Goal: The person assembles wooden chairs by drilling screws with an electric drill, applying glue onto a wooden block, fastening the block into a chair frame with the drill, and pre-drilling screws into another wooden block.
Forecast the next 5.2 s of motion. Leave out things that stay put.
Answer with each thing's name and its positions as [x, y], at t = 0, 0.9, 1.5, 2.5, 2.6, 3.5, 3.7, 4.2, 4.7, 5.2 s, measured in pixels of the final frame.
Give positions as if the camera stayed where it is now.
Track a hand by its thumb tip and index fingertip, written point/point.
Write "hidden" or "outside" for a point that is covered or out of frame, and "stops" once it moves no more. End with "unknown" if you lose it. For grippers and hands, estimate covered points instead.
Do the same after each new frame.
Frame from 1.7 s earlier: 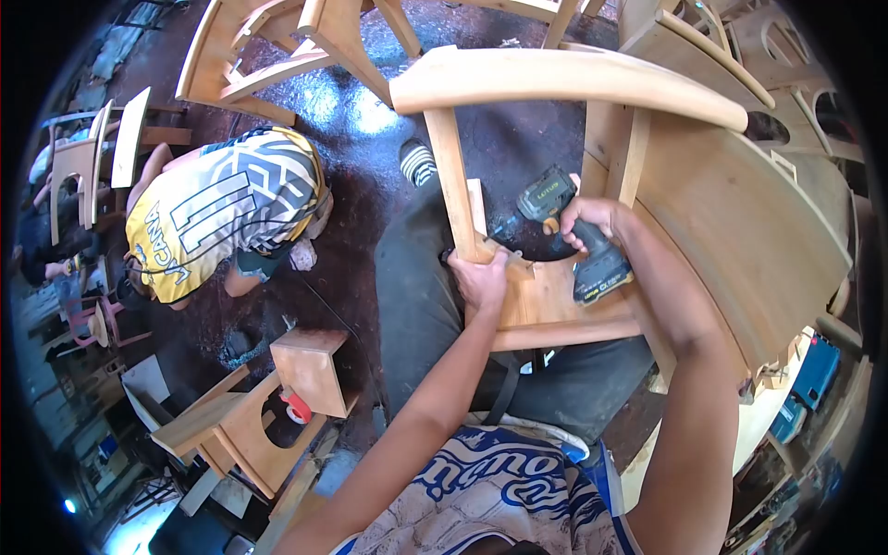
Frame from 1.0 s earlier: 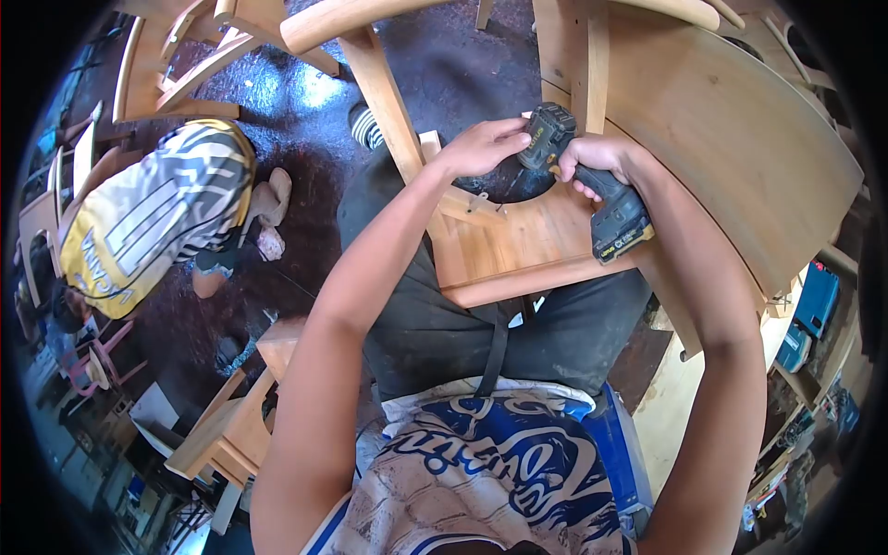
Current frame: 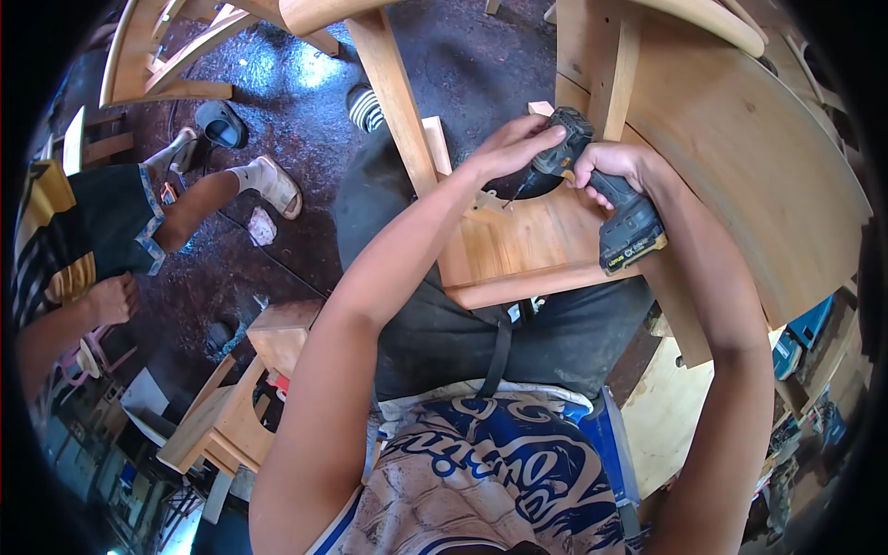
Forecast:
cordless drill: [599, 183] [611, 162] [613, 163] [606, 161] [600, 161] [626, 183] [615, 177] [592, 161] [605, 156] [616, 161]
left hand: [561, 132]/[557, 130] [582, 123]/[568, 138] [578, 128]/[567, 139] [576, 129]/[563, 139] [577, 127]/[565, 140] [494, 216]/[490, 200] [492, 210]/[486, 201] [556, 108]/[565, 119] [582, 118]/[577, 121] [580, 120]/[575, 123]

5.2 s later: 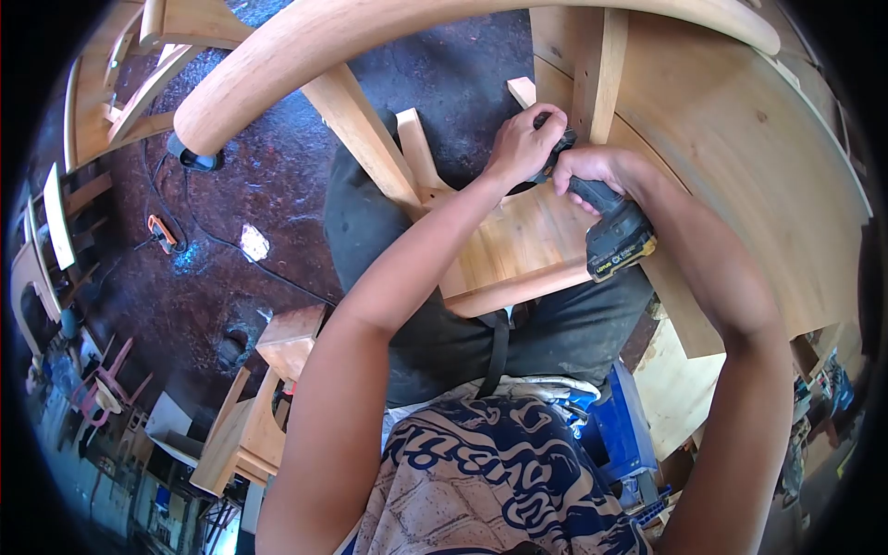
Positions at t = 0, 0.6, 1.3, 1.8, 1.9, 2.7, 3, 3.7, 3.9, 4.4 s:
cordless drill: [601, 201] [597, 196] [607, 231] [684, 430] [707, 449] [729, 326] stops
wooden armchair frame: [604, 129] [604, 129] [640, 144] [603, 156] [606, 154] [645, 179] [621, 169] [665, 179] [672, 212] [634, 172]
left hand: [561, 116]/[556, 116] [545, 112]/[545, 116] [393, 170]/[410, 149] [482, 213]/[475, 200] [484, 213]/[475, 201] [520, 320]/[537, 293] [497, 302]/[522, 275] [473, 289]/[512, 254] [452, 299]/[489, 268] [329, 130]/[334, 123]
right hand: [558, 191]/[568, 192] [552, 190]/[562, 194] [587, 224]/[587, 219] [667, 464]/[702, 414] [696, 481]/[725, 429] [733, 328]/[735, 324] [681, 367]/[698, 363] [749, 319]/[784, 276] [725, 354]/[764, 315] [689, 371]/[732, 339]

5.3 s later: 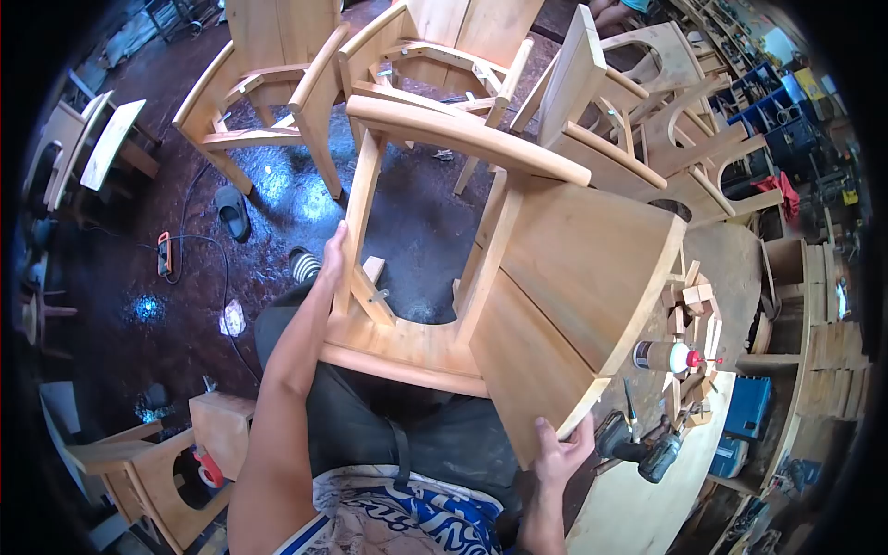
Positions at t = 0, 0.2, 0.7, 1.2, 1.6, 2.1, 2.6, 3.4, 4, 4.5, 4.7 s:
wooden armchair frame: [490, 266] [485, 267] [471, 300] [484, 334] [511, 338] stops
mitred wooden block: hidden hidden hidden hidden hidden hidden [682, 402] [681, 470] [576, 475] [549, 484] [548, 485]
left hand: [342, 223]/[359, 233] [347, 202]/[357, 215] [343, 266]/[333, 253] [397, 403]/[393, 393] outside outside outside/[485, 542] [636, 492]/[661, 457] [554, 485]/[562, 463] [525, 497]/[541, 470] [525, 497]/[542, 470]
right hand: [542, 420]/[567, 398] [509, 422]/[542, 395] [473, 457]/[520, 424] [495, 471]/[536, 433] [522, 478]/[566, 429] [652, 464]/[663, 453] [665, 391]/[683, 383] [679, 492]/[689, 475] [651, 342]/[648, 339] [641, 320]/[645, 318] [641, 321]/[644, 318]

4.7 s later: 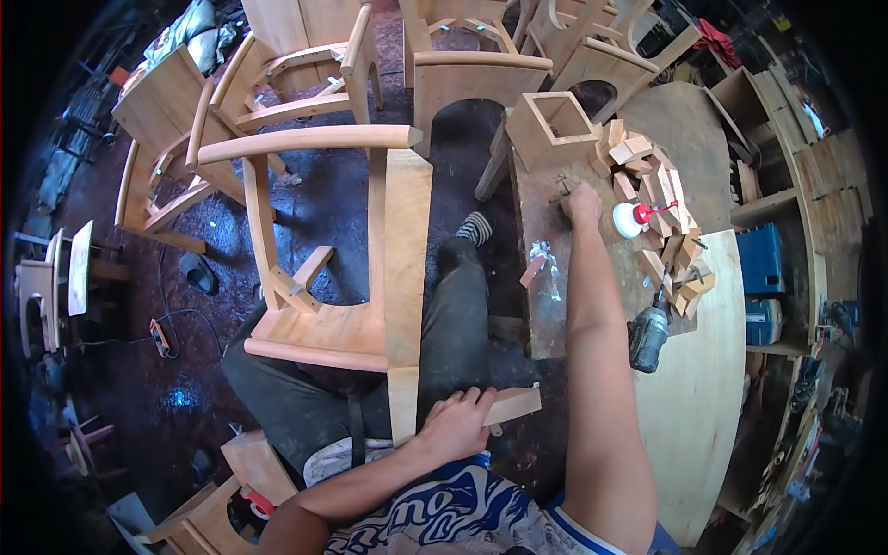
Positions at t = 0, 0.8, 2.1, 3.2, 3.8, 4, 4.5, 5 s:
mitred wooden block: [505, 407] [498, 421] [559, 334] [533, 333] [528, 338] stops
small dark screw: hidden hidden [680, 379] hidden [664, 271] [663, 270] stops
left hand: [482, 427]/[491, 391] [469, 433]/[483, 404] [536, 348]/[537, 323] [519, 350]/[515, 330] [511, 346]/[513, 330] stops
right hand: [571, 199]/[576, 196] [567, 220]/[569, 223] [677, 388]/[682, 372] [651, 295]/[656, 283] [683, 261]/[681, 254] [678, 255]/[677, 249] [673, 253]/[669, 246] [671, 259]/[663, 257]

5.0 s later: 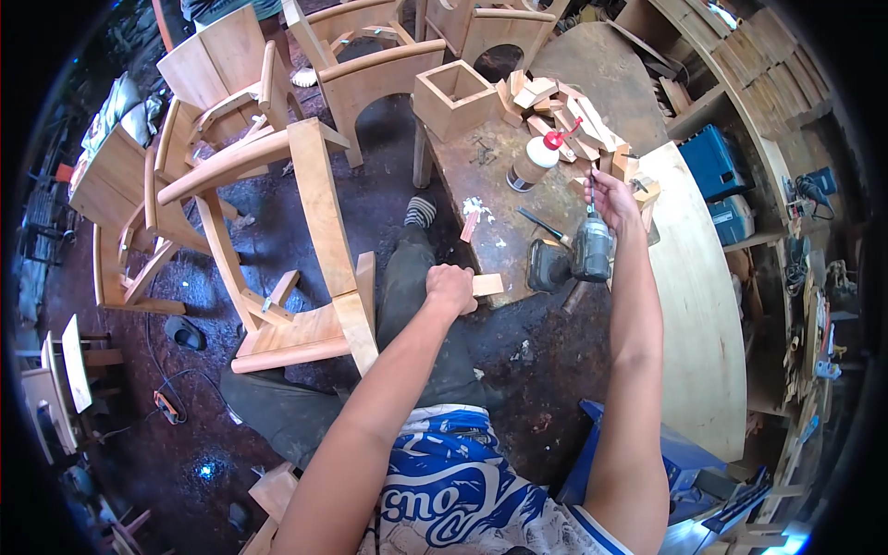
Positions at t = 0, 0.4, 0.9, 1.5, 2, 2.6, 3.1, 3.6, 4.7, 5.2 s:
cordless drill: [577, 255] [577, 255] [576, 253] [588, 307] [572, 302] [569, 301] [565, 292] [563, 280] [551, 276] [552, 280]
small dark screw: [591, 178] [592, 187] [591, 179] [506, 272] [496, 281] [496, 280] stops
right hand: [594, 171]/[586, 173] [611, 203]/[603, 195] [556, 253]/[573, 249] [585, 322]/[582, 293] [568, 317]/[566, 295] [565, 317]/[562, 296] [564, 309]/[556, 280] [563, 296]/[551, 272] [556, 289]/[547, 266] [556, 293]/[544, 270]

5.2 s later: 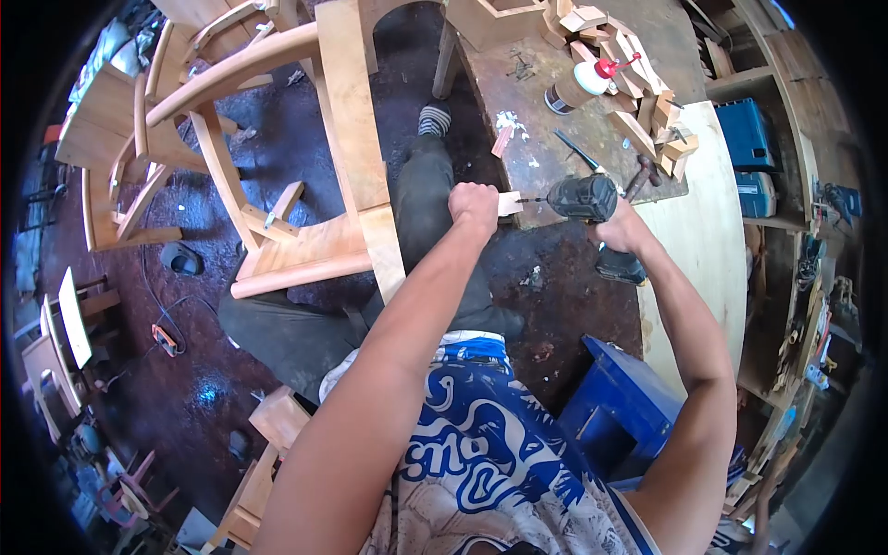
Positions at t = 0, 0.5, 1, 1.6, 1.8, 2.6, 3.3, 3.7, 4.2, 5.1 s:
cordless drill: [594, 212] [583, 207] [580, 211] [582, 211] [588, 207] [622, 217] [635, 195] [650, 195] stops
mitred wooden block: [505, 204] [506, 204] [506, 203] [506, 204] [506, 204] [502, 205] [542, 179] [541, 167] [554, 150] [505, 195]
small dark screw: [524, 200] [522, 200] [519, 201] [519, 200] [520, 200] [517, 201] hidden hidden [532, 119] hidden
left hand: [481, 217]/[482, 205] [482, 215]/[483, 206] [483, 214]/[482, 204] [482, 215]/[482, 204] [481, 216]/[481, 205] [482, 216]/[482, 201] [555, 198]/[559, 181] [545, 155]/[555, 161] [542, 170]/[525, 101] [486, 208]/[484, 186]
right hand: [594, 227]/[584, 200] [594, 223]/[593, 207] [574, 231]/[577, 203] [574, 227]/[575, 200] [578, 224]/[578, 200] [603, 229]/[602, 215] [610, 179]/[631, 184] [537, 221]/[579, 200] [583, 177]/[577, 163] [568, 151]/[569, 153]

